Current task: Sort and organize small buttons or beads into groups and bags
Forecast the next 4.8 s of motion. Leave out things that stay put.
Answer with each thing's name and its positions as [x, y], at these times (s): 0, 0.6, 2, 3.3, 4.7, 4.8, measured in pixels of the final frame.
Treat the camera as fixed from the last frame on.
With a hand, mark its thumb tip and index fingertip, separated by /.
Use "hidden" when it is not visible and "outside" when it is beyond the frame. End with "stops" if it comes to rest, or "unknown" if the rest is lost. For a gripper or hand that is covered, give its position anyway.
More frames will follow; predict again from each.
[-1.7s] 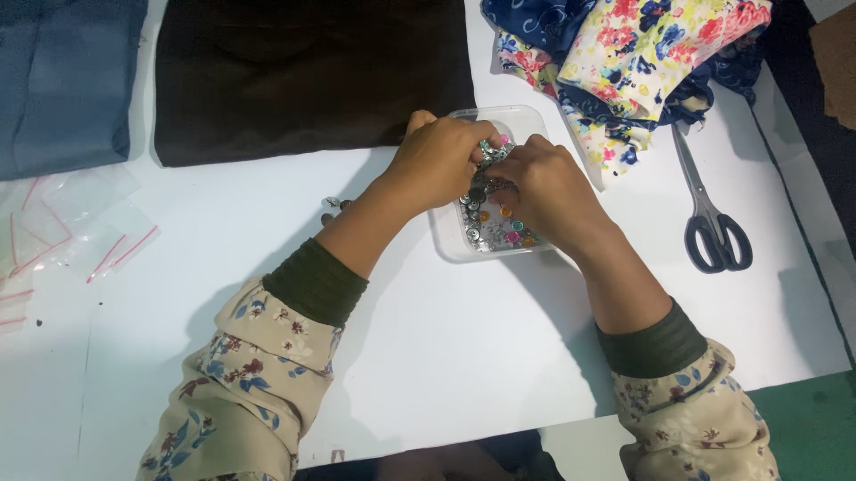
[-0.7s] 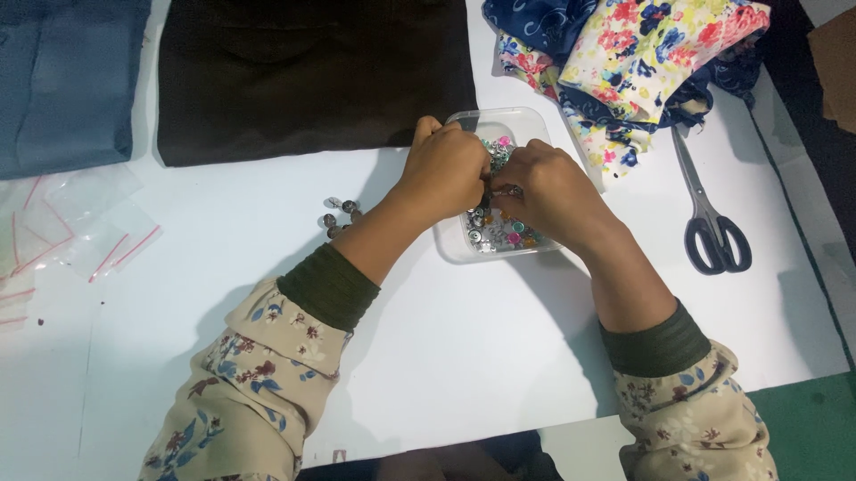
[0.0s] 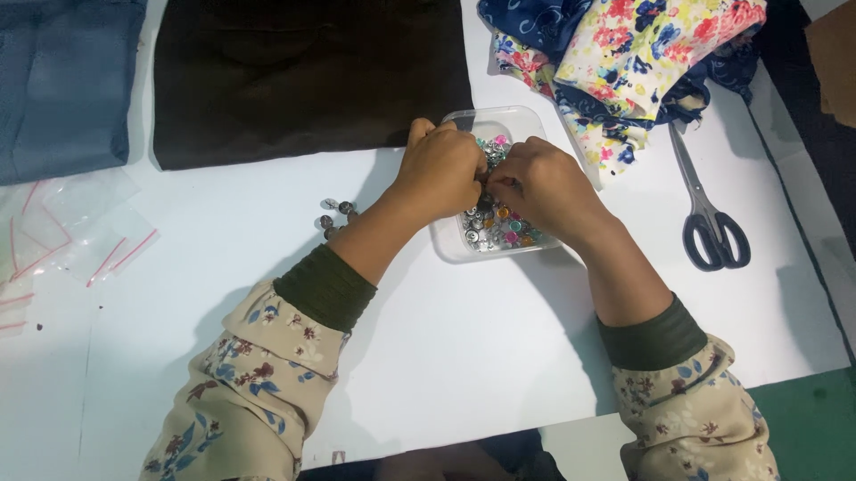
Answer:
dark round metal button: hidden hidden hidden [492, 145] [333, 237] [330, 240]
left hand: [473, 184]/[474, 180] [471, 180]/[474, 182] [522, 144]/[520, 129] [484, 136]/[492, 126] [326, 253]/[325, 235] [321, 253]/[320, 241]
right hand: [495, 189]/[492, 182] [492, 206]/[485, 192] [516, 144]/[511, 146] [499, 155]/[498, 147] [354, 231]/[353, 227] [350, 244]/[349, 238]

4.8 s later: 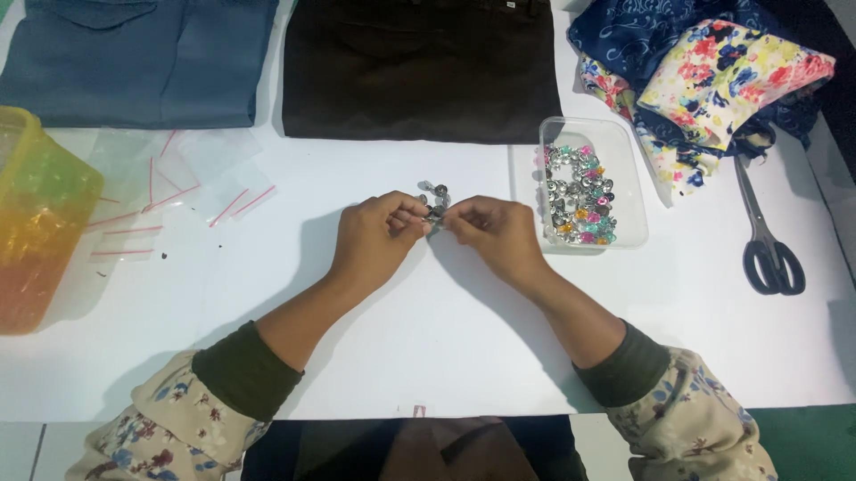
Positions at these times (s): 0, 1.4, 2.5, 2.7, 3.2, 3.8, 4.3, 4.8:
small clear zip bag with red seal: [217, 195] [217, 195] [241, 195] [258, 199] [348, 208] [399, 219] [379, 217] [376, 215]
dark round metal button: [436, 215] [440, 236] stops
left hand: [423, 227]/[426, 215] [177, 192]/[172, 171] [222, 178]/[219, 185] [243, 188]/[231, 207] [357, 209]/[339, 238] [405, 241]/[409, 196] [398, 229]/[395, 193] [394, 223]/[388, 197]
right hand: [449, 222]/[448, 217] [268, 247]/[253, 231] [248, 188]/[234, 180] [271, 205]/[250, 182] [364, 224]/[352, 214] [394, 229]/[396, 210] [394, 213]/[400, 200] [435, 201]/[428, 190]

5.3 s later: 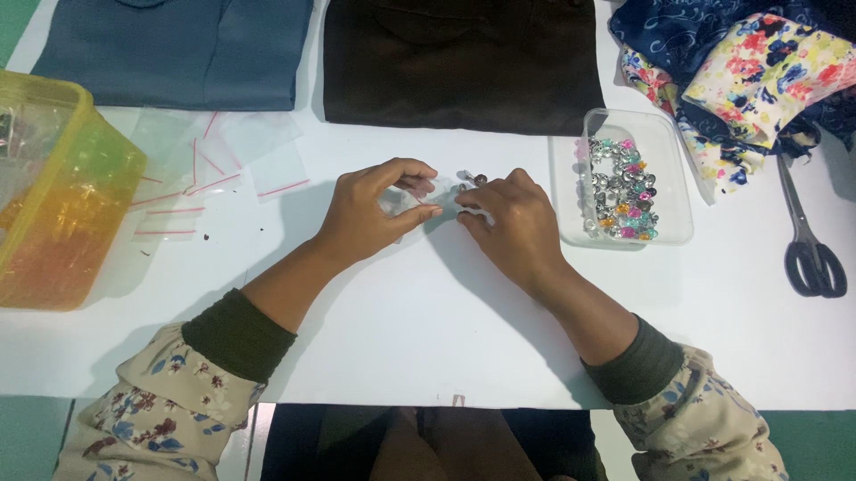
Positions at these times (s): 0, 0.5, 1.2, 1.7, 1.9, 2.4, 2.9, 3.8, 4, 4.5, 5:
dark round metal button: [463, 214] [463, 196] [465, 200] [463, 196] hidden hidden hidden hidden hidden hidden hidden
dark round metal button: hidden hidden hidden hidden hidden hidden hidden hidden hidden [477, 200] [446, 196]
dark round metal button: [478, 220] [478, 220] [478, 220] hidden hidden hidden [458, 209] [446, 198] hidden hidden hidden
left hand: [438, 211]/[431, 179] [441, 214]/[435, 182] [443, 221]/[440, 187] [443, 217]/[438, 185] [444, 222]/[439, 187] stops
right hand: [468, 210]/[462, 198] [473, 188]/[464, 181] [479, 204]/[477, 197] [475, 201]/[471, 193] [466, 196]/[459, 192] [478, 191]/[473, 184] [469, 209]/[471, 204] [455, 198]/[454, 198] [462, 189]/[460, 188] [482, 207]/[482, 200] [452, 199]/[446, 191]

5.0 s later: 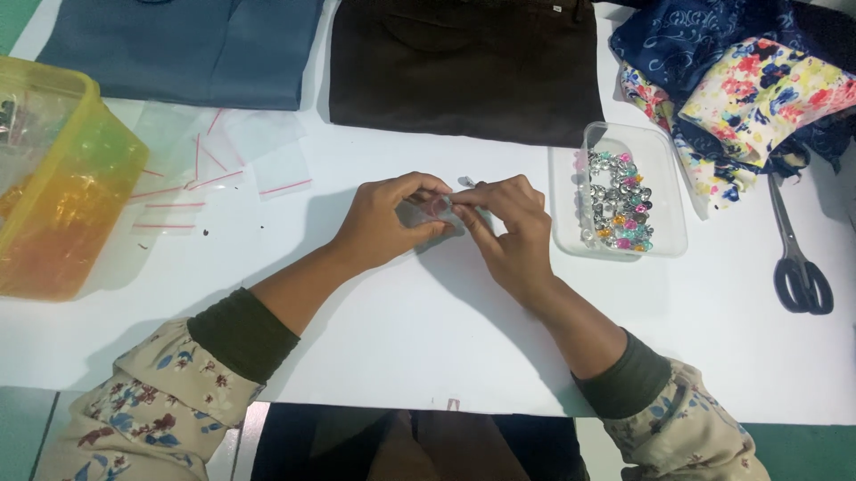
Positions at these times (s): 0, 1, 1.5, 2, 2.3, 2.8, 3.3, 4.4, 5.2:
left hand: [449, 231]/[447, 194] [447, 229]/[442, 195] [450, 229]/[444, 194] [450, 231]/[444, 195] [451, 230]/[445, 194] [450, 231]/[446, 195] [449, 226]/[445, 190] [448, 227]/[442, 189] [446, 215]/[433, 179]
right hand: [456, 205]/[450, 197] [477, 193]/[471, 190] [487, 183]/[478, 174] [486, 203]/[485, 178] [470, 196]/[473, 171] [482, 193]/[477, 168] [480, 192]/[476, 164] [471, 197]/[458, 187] [446, 211]/[441, 198]

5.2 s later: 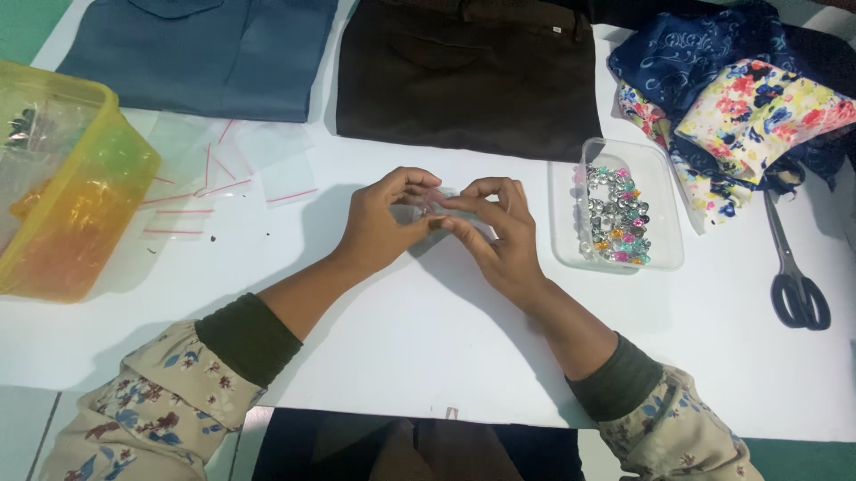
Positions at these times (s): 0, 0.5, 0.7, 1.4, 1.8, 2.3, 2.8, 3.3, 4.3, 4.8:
small clear zip bag with red seal: [428, 207] [438, 219] [435, 217] [346, 172] [206, 211] outside outside outside hidden hidden
left hand: [449, 221]/[437, 186] [445, 208]/[440, 186] [436, 196]/[432, 188] [348, 168]/[352, 176] [222, 235]/[221, 227] outside outside outside outside/[29, 130] [444, 183]/[448, 182]
right hand: [450, 217]/[445, 204] [460, 211]/[459, 206] [460, 201]/[464, 185] [346, 124]/[350, 114] [216, 185]/[216, 169] outside outside [37, 182]/[21, 191] [184, 148]/[118, 146] [542, 168]/[526, 148]

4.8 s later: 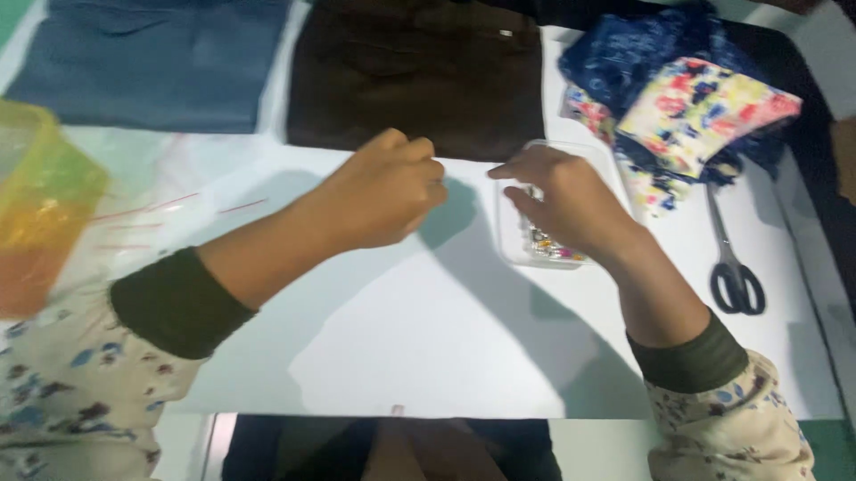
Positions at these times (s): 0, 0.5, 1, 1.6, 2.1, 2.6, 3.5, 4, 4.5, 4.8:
small silver button: hidden hidden hidden hidden hidden hidden [601, 192] [607, 186] [513, 196] [457, 214]
left hand: [418, 205]/[422, 203] [578, 200]/[581, 204] [568, 206]/[568, 209] [572, 207]/[580, 201] [578, 214]/[582, 211] [579, 224]/[585, 218] [594, 192]/[599, 188] [605, 196]/[605, 179] [512, 197]/[515, 189] [448, 209]/[455, 205]
right hand: [506, 192]/[492, 174] [613, 215]/[603, 198] [598, 213]/[592, 203] [598, 216]/[593, 208] [603, 215]/[598, 209] [606, 215]/[602, 210] [608, 199]/[605, 197] [610, 185]/[604, 182] [514, 202]/[516, 192] [468, 215]/[468, 211]

